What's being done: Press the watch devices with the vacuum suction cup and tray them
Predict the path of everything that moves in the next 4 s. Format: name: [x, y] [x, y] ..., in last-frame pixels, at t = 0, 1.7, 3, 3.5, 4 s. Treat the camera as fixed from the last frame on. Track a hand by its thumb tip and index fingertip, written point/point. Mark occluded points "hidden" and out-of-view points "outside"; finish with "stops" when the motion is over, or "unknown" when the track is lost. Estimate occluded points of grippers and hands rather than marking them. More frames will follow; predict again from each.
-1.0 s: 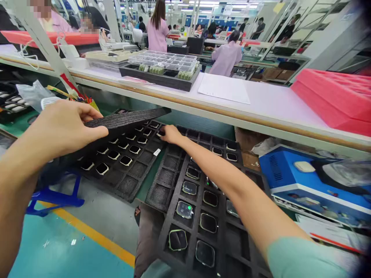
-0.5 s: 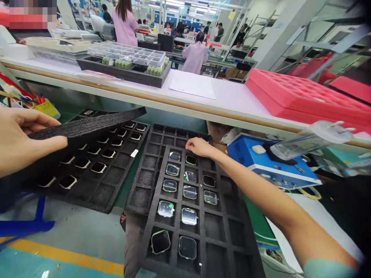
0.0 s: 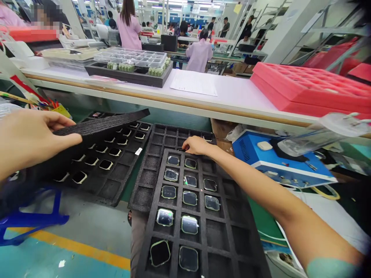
black foam tray: [90, 133] [90, 141] [93, 134] [105, 139] [95, 135]
square smartwatch body: [185, 148] [136, 144] stops
square smartwatch body: hidden [188, 139] [130, 154] stops
square smartwatch body: [206, 150] [206, 150] [194, 139] [119, 177] [120, 172]
left hand: [76, 134]/[66, 126] [84, 139]/[82, 131] [84, 138]/[78, 132] [87, 146]/[86, 139] [85, 138]/[78, 132]
right hand: [185, 153]/[182, 150] [189, 139]/[187, 138] [192, 143]/[187, 140] [115, 176]/[122, 171] [207, 136]/[207, 134]

